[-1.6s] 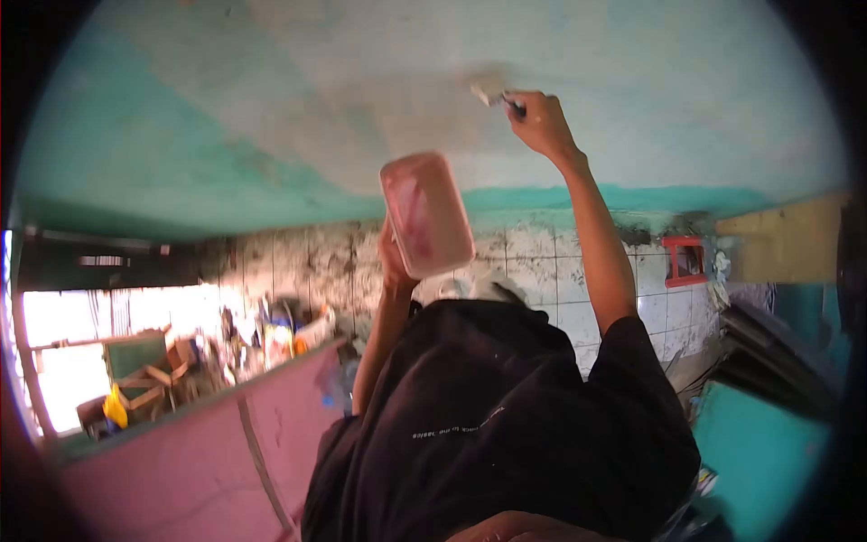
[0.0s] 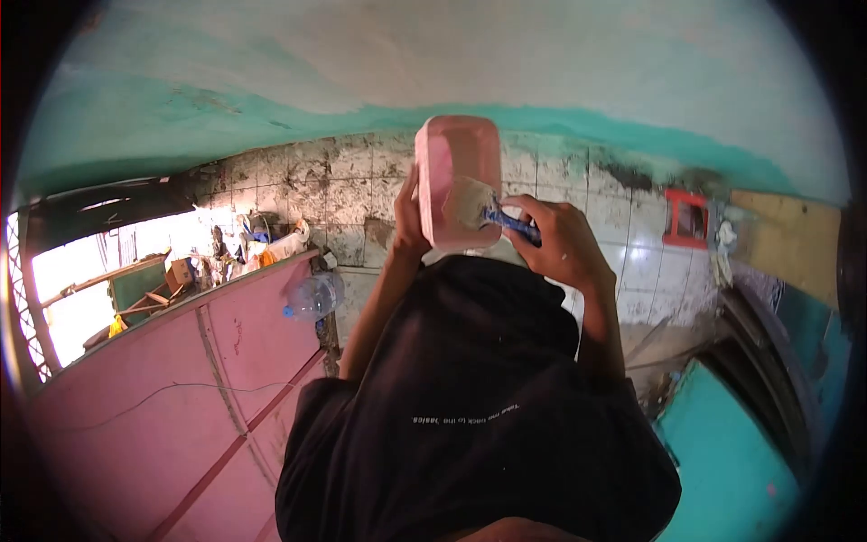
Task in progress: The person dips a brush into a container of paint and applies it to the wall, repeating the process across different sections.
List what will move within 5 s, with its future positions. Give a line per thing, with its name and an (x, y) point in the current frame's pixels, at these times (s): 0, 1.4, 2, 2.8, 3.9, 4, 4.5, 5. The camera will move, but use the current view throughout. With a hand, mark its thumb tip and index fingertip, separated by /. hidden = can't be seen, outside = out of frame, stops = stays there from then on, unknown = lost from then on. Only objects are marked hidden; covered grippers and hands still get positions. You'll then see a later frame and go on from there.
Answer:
pink plastic paint container: (458, 180) (275, 129) (280, 125) (286, 116) (279, 121) (286, 119) (282, 122) (286, 130)
blue-handled paintbrush: (493, 215) (397, 26) (425, 23) outside outside outside outside (422, 24)
left hand: (434, 182)/(442, 162) (246, 131)/(268, 115) (276, 137)/(273, 117) (253, 123)/(278, 107) (248, 126)/(272, 109) (254, 124)/(279, 109) (253, 126)/(278, 109) (252, 134)/(278, 117)
right hand: (512, 232)/(509, 207) (390, 39)/(396, 40) (431, 35)/(430, 19) outside outside outside outside (423, 41)/(427, 28)

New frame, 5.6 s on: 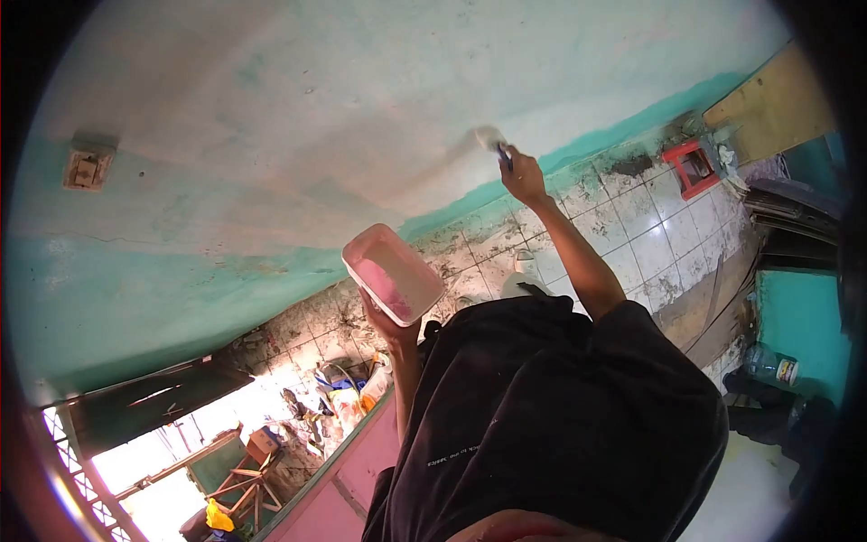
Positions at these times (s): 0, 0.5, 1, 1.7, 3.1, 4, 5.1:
pink plastic paint container: (393, 275) (403, 261) (417, 245) (416, 241) (469, 237) (521, 231) (417, 255)
blue-handled paintbrush: (496, 146) (498, 147) (495, 133) (501, 157) (521, 190) (552, 241) (512, 166)
left hand: (370, 288)/(373, 267) (375, 274)/(386, 252) (396, 257)/(397, 239) (392, 253)/(398, 232) (428, 249)/(448, 224) (483, 229)/(503, 215) (385, 265)/(402, 246)
right hand: (505, 156)/(503, 146) (497, 146)/(502, 148) (496, 147)/(500, 153) (499, 160)/(501, 165) (539, 185)/(549, 193) (568, 238)/(568, 230) (511, 161)/(515, 164)

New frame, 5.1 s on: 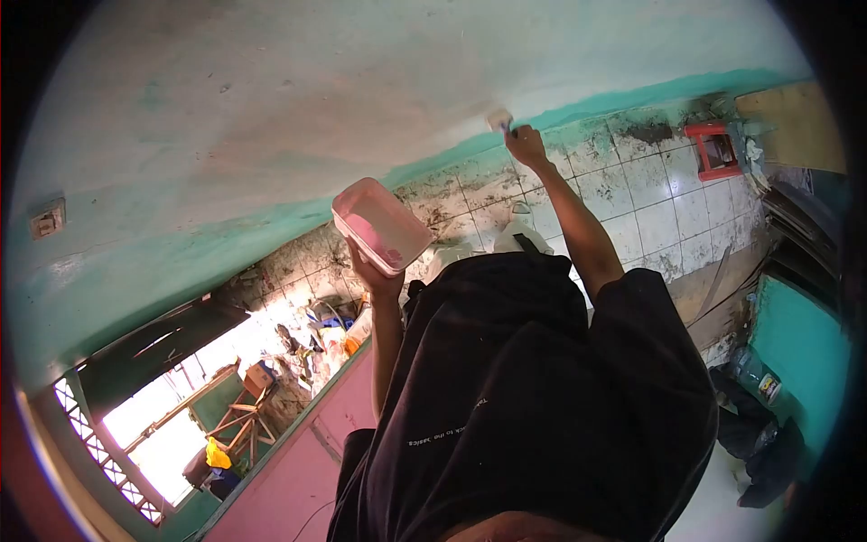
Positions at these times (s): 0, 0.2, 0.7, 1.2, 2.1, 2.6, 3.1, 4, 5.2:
pink plastic paint container: (382, 226) (371, 225) (381, 218) (386, 204) (393, 212) (406, 200) (407, 208) (459, 191) (432, 245)
blue-handled paintbrush: (504, 126) (499, 83) (495, 100) (497, 68) (483, 71) (501, 107) (505, 125) (496, 196) (519, 201)
left hand: (347, 238)/(367, 215) (338, 239)/(358, 216) (347, 232)/(365, 207) (351, 219)/(369, 193) (358, 220)/(379, 196) (368, 209)/(391, 187) (416, 222)/(396, 197) (415, 194)/(440, 176) (404, 260)/(417, 238)
right hand: (503, 121)/(507, 123) (501, 100)/(505, 109) (498, 111)/(502, 119) (502, 82)/(506, 97) (491, 86)/(497, 99) (499, 122)/(508, 124) (504, 126)/(506, 131) (512, 199)/(519, 193) (527, 215)/(530, 224)

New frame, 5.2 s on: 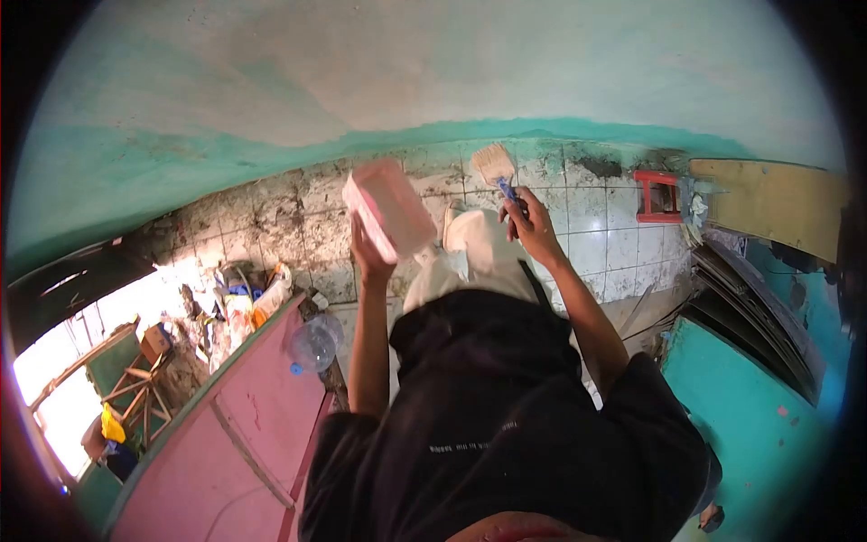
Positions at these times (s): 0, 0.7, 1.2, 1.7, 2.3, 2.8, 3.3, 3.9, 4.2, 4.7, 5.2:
pink plastic paint container: (389, 210) (394, 267) (405, 254) (404, 246) (410, 206) (427, 211) (439, 203) (451, 209) (445, 224) (438, 223) (435, 219)
blue-handled paintbrush: (501, 182) (484, 102) (493, 92) (497, 90) (458, 208) (460, 220) (478, 216) (487, 125) (518, 99) (492, 126) (512, 102)
left hand: (356, 219)/(372, 200) (365, 272)/(379, 260) (376, 257)/(390, 247) (374, 247)/(388, 237) (380, 208)/(394, 199) (399, 207)/(414, 201) (411, 203)/(427, 193) (435, 208)/(441, 199) (423, 224)/(436, 214) (414, 222)/(429, 214) (409, 219)/(425, 211)
right hand: (507, 197)/(505, 207) (480, 115)/(481, 121) (488, 108)/(485, 114) (489, 105)/(485, 113) (470, 210)/(475, 212) (471, 224)/(478, 223) (487, 222)/(487, 226) (489, 134)/(488, 142) (515, 113)/(512, 121) (493, 134)/(491, 143) (512, 115)/(506, 126)

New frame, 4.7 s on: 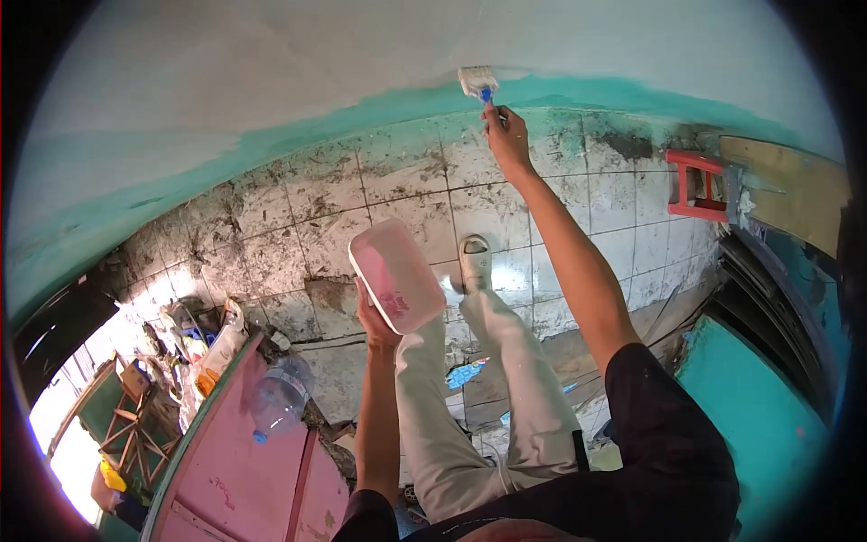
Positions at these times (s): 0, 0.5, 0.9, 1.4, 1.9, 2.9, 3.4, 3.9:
pink plastic paint container: (397, 275) (387, 279) (387, 308) (366, 309) (357, 308) (353, 304) (347, 305) (337, 295)
blue-handled paintbrush: (484, 92) (535, 32) (479, 87) (447, 89) (484, 36) (445, 56) (453, 105) (452, 40)
left hand: (355, 280)/(381, 259) (341, 285)/(371, 262) (347, 312)/(373, 288) (334, 318)/(351, 292) (322, 316)/(340, 291) (321, 316)/(337, 290) (316, 314)/(332, 294) (296, 305)/(314, 278)
right hand: (488, 106)/(484, 123) (538, 63)/(522, 90) (481, 102)/(475, 123) (445, 104)/(443, 123) (473, 68)/(460, 98) (440, 79)/(434, 102) (454, 113)/(451, 135) (447, 70)/(440, 101)

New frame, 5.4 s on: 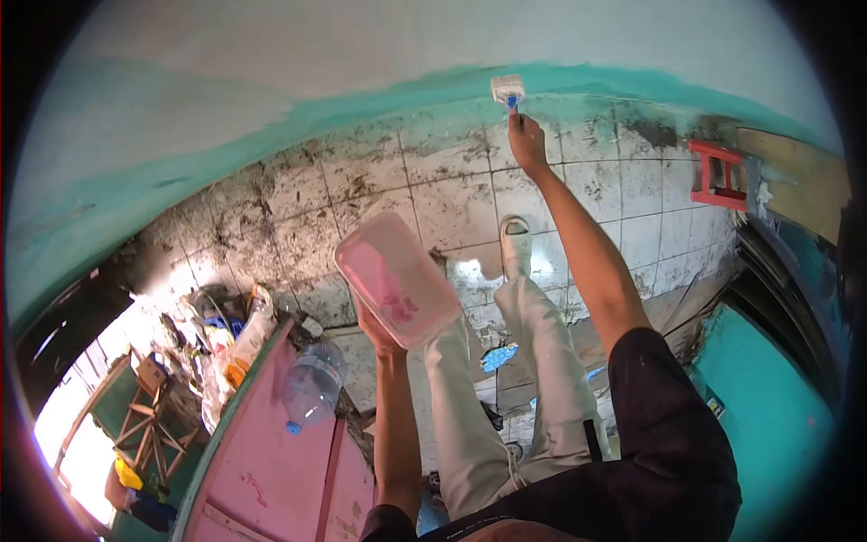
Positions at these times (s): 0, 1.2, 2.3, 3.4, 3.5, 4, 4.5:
pink plastic paint container: (397, 279) (449, 272) (473, 280) (498, 267) (490, 269) (502, 284) (502, 287)
blue-handled paintbrush: (511, 99) (569, 57) (642, 51) (660, 35) (596, 54) (688, 45) (604, 57)
left hand: (355, 292)/(372, 268) (406, 278)/(429, 255) (434, 290)/(451, 264) (459, 272)/(477, 248) (453, 275)/(471, 252) (462, 287)/(482, 262) (462, 284)/(484, 266)
right hand: (512, 106)/(511, 127) (566, 75)/(556, 93) (646, 73)/(618, 84) (658, 57)/(648, 73) (594, 67)/(592, 80) (675, 59)/(659, 80) (608, 69)/(607, 91)

